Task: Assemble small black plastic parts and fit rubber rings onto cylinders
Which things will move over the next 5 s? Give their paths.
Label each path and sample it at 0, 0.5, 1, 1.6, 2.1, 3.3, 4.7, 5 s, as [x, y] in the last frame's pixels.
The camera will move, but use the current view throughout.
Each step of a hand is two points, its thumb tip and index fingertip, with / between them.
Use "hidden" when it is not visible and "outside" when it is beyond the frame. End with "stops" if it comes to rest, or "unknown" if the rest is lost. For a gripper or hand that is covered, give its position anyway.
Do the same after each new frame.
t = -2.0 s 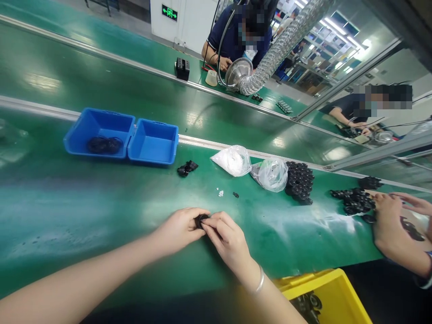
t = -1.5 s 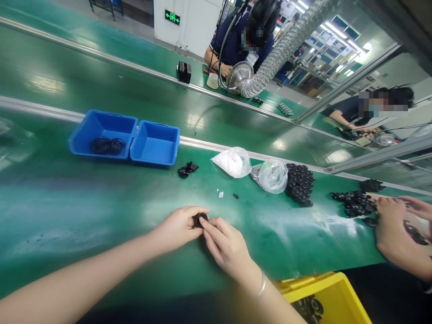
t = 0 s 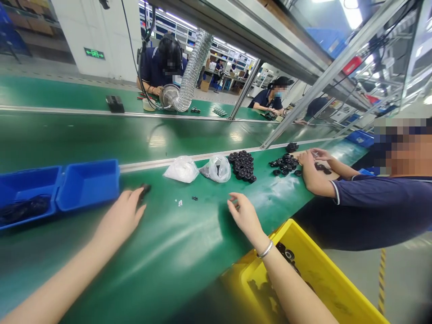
black plastic cylinder: [141, 195] [161, 241] [153, 235] [155, 231] [159, 237] [157, 228] [161, 230] [154, 226]
left hand: [145, 204]/[145, 191] [162, 227]/[165, 236] [158, 227]/[162, 227] [158, 230]/[163, 220] [160, 239]/[161, 230] [155, 231]/[160, 217] [157, 237]/[164, 219] [154, 227]/[159, 216]
right hand: [230, 202]/[230, 195] [181, 203]/[180, 204] [176, 200]/[174, 201] [174, 201]/[175, 203] [173, 204]/[172, 206] [159, 229]/[155, 231] [161, 237]/[153, 236] [191, 205]/[191, 206]

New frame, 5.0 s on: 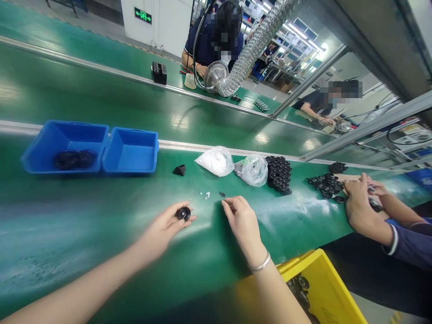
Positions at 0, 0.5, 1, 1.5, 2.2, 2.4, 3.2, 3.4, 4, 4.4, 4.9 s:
black plastic cylinder: [184, 213] [186, 215] [188, 218] [189, 217] [184, 225] [203, 219] [290, 192] stops
left hand: [189, 217]/[191, 205] [193, 219]/[194, 208] [192, 226]/[195, 210] [188, 224]/[193, 209] [189, 225]/[196, 215] [197, 234]/[202, 221] [201, 184]/[193, 164] [202, 182]/[194, 169] unknown
right hand: [224, 204]/[222, 204] [226, 199]/[225, 202] [192, 219]/[188, 220] [193, 232]/[183, 217] [187, 240]/[182, 221] [191, 246]/[188, 229] [282, 218]/[282, 211] [287, 223]/[284, 217] [288, 226]/[282, 220] [286, 226]/[280, 220] [284, 223]/[279, 218]

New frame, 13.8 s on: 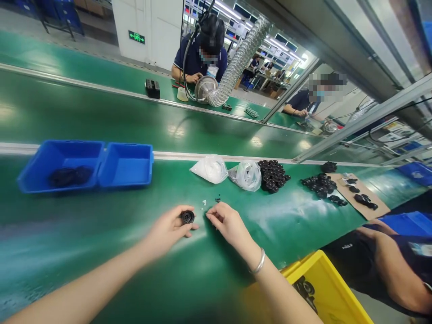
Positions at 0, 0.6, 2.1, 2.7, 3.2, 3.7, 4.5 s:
right hand: [211, 215]/[209, 218] [213, 220]/[214, 225] [223, 194]/[222, 196] [220, 194]/[219, 196] [219, 192]/[219, 196] [191, 218]/[189, 219] [196, 227]/[187, 214]

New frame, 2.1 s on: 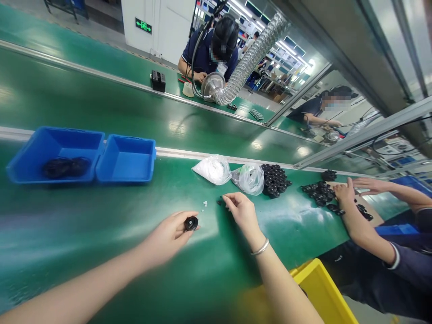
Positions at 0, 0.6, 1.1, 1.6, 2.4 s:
right hand: [226, 197]/[225, 199] [223, 197]/[221, 198] [222, 194]/[222, 199] [192, 221]/[190, 221] [197, 230]/[189, 216]

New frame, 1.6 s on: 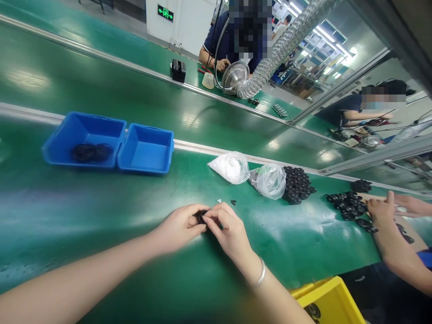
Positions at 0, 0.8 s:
right hand: [207, 219]/[205, 219] [210, 229]/[203, 214]

